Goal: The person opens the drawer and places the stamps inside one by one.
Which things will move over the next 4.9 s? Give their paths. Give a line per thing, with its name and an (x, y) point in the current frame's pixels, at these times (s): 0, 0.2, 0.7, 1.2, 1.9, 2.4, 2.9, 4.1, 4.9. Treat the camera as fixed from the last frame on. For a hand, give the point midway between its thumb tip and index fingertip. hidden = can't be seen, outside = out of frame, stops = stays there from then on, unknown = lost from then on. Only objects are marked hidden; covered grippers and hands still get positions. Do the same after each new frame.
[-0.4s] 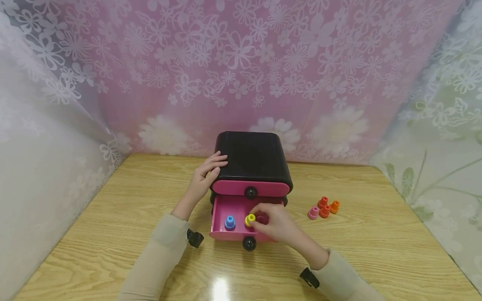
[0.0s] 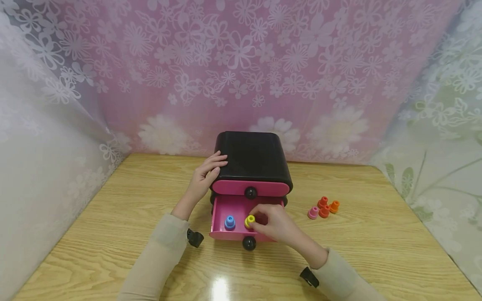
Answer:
right hand: (254, 222) (254, 222) (254, 222) (258, 220) (278, 214) (298, 207) (319, 200) (342, 203) (341, 203)

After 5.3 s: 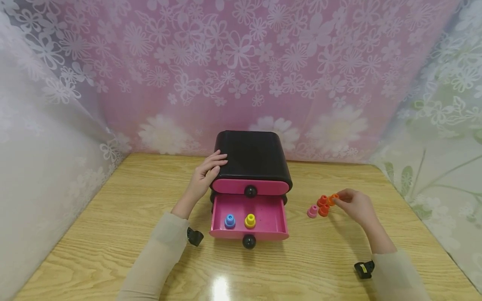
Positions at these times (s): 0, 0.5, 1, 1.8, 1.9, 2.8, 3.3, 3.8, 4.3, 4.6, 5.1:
orange stamp: (332, 200) (319, 203) (299, 208) (273, 213) (271, 215) (268, 220) stops
right hand: (338, 198) (324, 203) (305, 207) (279, 213) (277, 214) (273, 220) (273, 220) (272, 219) (262, 236) (251, 253) (248, 253)

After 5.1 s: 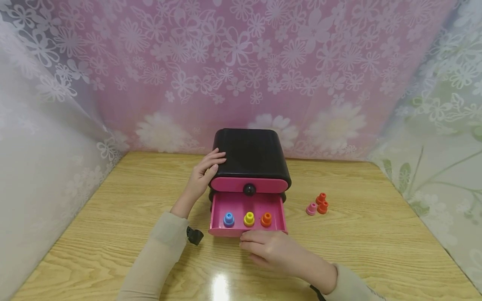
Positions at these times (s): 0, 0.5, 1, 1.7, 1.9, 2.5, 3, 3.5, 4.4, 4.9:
yellow stamp: (249, 219) (249, 219) (249, 217) (249, 208) (249, 206) (248, 199) hidden hidden hidden hidden
orange stamp: (267, 220) (267, 220) (265, 218) (265, 209) (265, 207) (265, 198) hidden hidden hidden hidden
pink drawer with black knob: (248, 225) (248, 224) (247, 223) (247, 215) (247, 213) (247, 207) (247, 201) stops
right hand: (247, 251) (248, 246) (248, 244) (249, 231) (249, 228) (251, 218) (251, 210) (251, 209) (246, 220) (248, 225)

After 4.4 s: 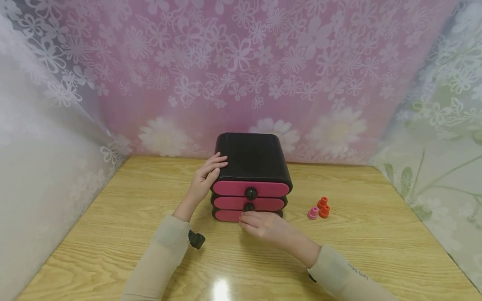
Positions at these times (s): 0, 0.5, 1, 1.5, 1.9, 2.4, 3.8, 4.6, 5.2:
pink drawer with black knob: (246, 216) (246, 216) (246, 216) (247, 216) (247, 218) (248, 226) (248, 231) stops
right hand: (247, 223) (249, 228) (249, 225) (249, 224) (249, 231) (249, 247) (250, 257) stops

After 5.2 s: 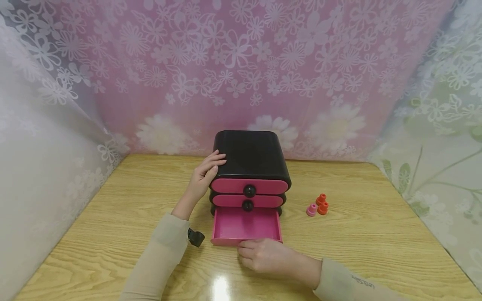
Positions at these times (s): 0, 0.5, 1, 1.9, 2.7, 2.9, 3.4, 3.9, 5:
right hand: (248, 255) (257, 238) (274, 225) (310, 205) (326, 201) stops

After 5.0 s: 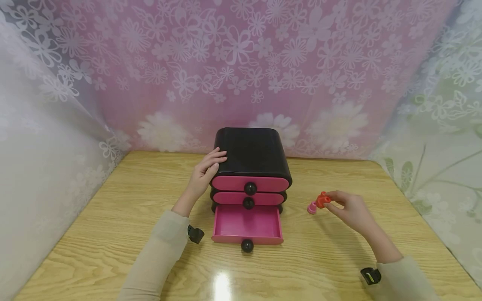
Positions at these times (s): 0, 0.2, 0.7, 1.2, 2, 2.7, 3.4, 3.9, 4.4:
red stamp: (322, 202) (316, 204) (294, 214) (273, 220) (244, 227) (232, 228) stops
right hand: (328, 201) (322, 203) (300, 212) (277, 220) (248, 227) (236, 228) stops

